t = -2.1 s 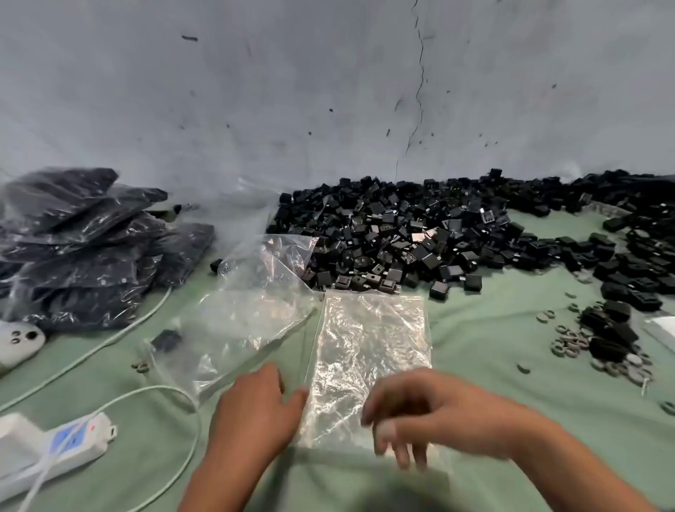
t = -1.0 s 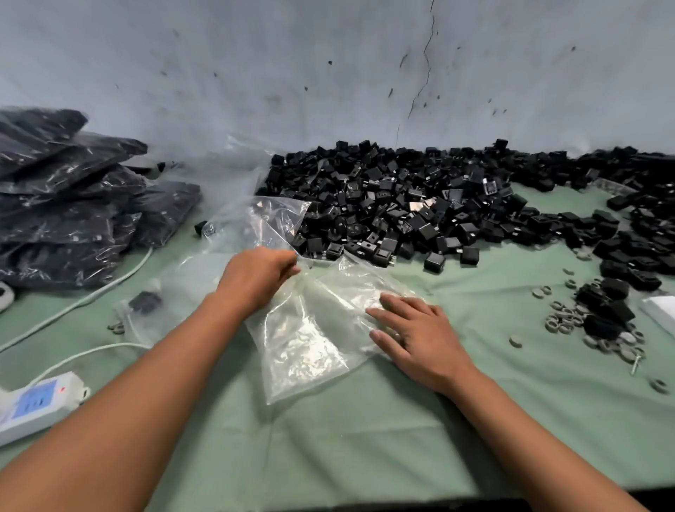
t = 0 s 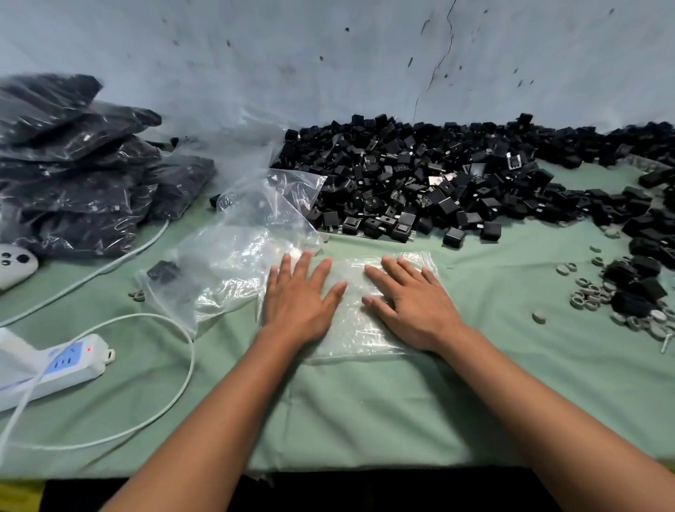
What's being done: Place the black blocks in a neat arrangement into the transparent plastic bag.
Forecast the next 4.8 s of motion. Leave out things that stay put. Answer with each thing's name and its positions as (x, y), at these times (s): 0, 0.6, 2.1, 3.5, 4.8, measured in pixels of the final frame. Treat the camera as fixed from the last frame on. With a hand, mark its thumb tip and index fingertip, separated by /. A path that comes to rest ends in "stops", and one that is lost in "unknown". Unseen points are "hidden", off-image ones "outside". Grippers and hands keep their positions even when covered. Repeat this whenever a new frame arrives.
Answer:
transparent plastic zip bag: (353, 308) (357, 309) (350, 309) (348, 313) (333, 282)
black plug block: (371, 227) hidden (463, 257) hidden hidden
left hand: (343, 280)/(327, 254) (338, 284)/(319, 256) (429, 263)/(418, 273) (406, 280)/(407, 280) (399, 284)/(395, 286)
right hand: (366, 296)/(368, 263) (375, 232)/(366, 226) (476, 244)/(457, 254) (419, 275)/(424, 288) (415, 299)/(444, 304)

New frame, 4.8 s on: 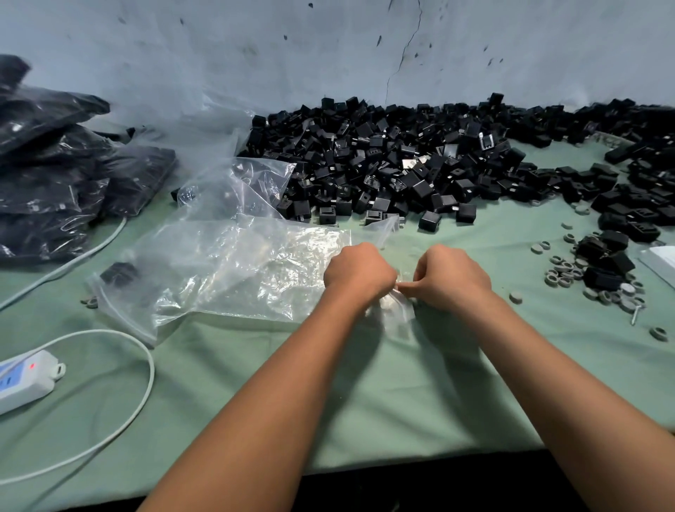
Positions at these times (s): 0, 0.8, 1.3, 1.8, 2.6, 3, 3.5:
transparent plastic zip bag: (306, 274) (322, 289) (310, 293) (345, 279) (323, 286) (324, 282) (318, 293)
black plug block: hidden (416, 248) (357, 270) (305, 288) (240, 317) (228, 313) (219, 314)
left hand: (375, 273)/(371, 275) (390, 239)/(383, 253) (421, 233)/(408, 244) (310, 179)/(310, 209) (253, 243)/(247, 232) (253, 247)/(246, 238) (252, 246)/(247, 239)
right hand: (392, 287)/(422, 290) (408, 264)/(384, 258) unknown

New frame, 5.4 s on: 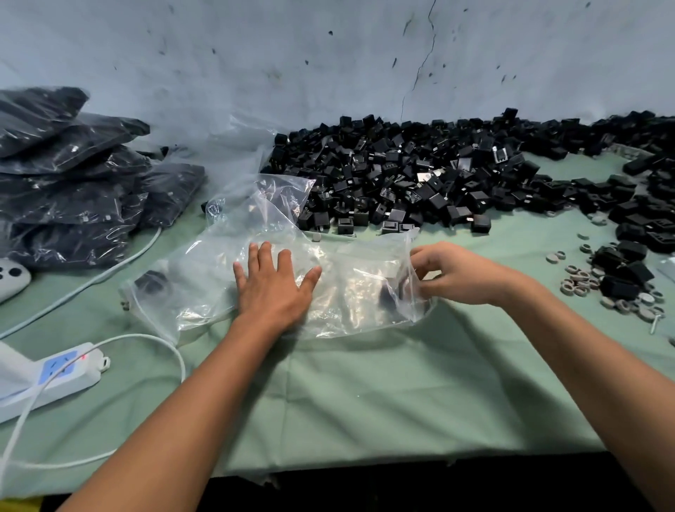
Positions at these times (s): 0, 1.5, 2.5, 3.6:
transparent plastic zip bag: (343, 287) (353, 296) (360, 298) (358, 292)
left hand: (314, 266)/(283, 253) (280, 206)/(286, 231) (299, 261)/(279, 266) (294, 246)/(261, 257)
right hand: (413, 291)/(400, 290) (282, 300)/(275, 297) (356, 293)/(339, 294) (442, 222)/(438, 219)

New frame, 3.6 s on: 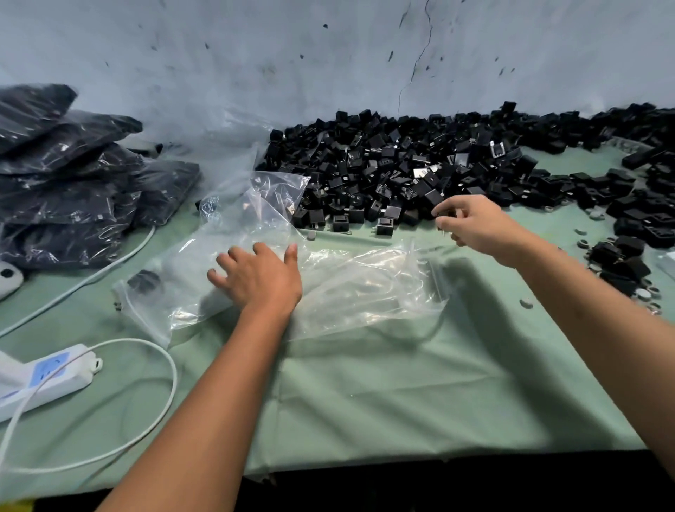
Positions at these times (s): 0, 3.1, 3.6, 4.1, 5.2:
transparent plastic zip bag: (353, 290) (347, 303) (348, 293) (365, 290) (358, 301)
left hand: (289, 244)/(256, 256) (419, 273)/(416, 279) (454, 240)/(441, 232) (291, 250)/(289, 250) (238, 247)/(240, 253)
right hand: (438, 219)/(434, 216) (446, 272)/(441, 258) unknown

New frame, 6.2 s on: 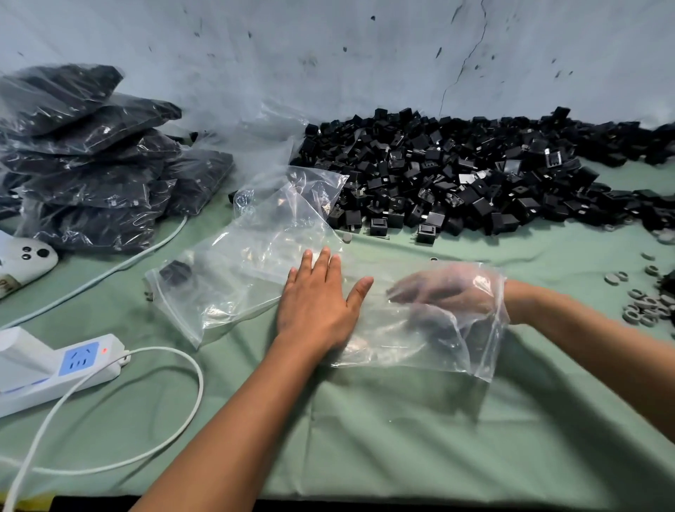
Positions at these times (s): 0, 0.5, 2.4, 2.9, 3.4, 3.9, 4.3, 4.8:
transparent plastic zip bag: (406, 317) (401, 325) (392, 315) (400, 315) (407, 324) (414, 315) (415, 315) (412, 322)
black plug block: (426, 233) (426, 233) hidden hidden hidden (334, 268) stops
left hand: (368, 277)/(334, 250) (367, 279)/(332, 252) (474, 279)/(467, 283) (502, 257)/(488, 266) (381, 230)/(384, 243) (329, 278)/(319, 271) (333, 274)/(316, 268) (333, 281)/(318, 270)
right hand: (420, 316)/(398, 307) (475, 374)/(451, 362) (483, 317)/(473, 313) unknown

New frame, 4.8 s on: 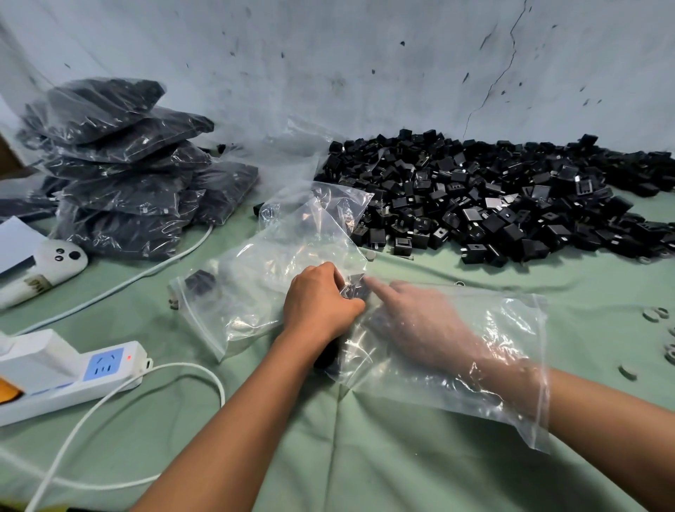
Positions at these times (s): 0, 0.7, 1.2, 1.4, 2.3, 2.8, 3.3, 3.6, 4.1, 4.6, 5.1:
left hand: (357, 300)/(342, 288) (349, 280)/(345, 288) (361, 285)/(345, 287) (361, 290)/(346, 289) (353, 278)/(349, 284) (323, 287)/(330, 281) (351, 339)/(340, 284) (357, 345)/(344, 286) (299, 240)/(319, 244) (382, 282)/(366, 257) (383, 294)/(365, 260)
right hand: (361, 318)/(361, 277) (364, 312)/(353, 292) (374, 308)/(359, 285) (368, 320)/(355, 292) (377, 315)/(371, 284) (382, 305)/(368, 298) (384, 325)/(368, 279) (373, 313)/(374, 268) (373, 324)/(363, 288) (388, 326)/(369, 291) (505, 335)/(474, 318)

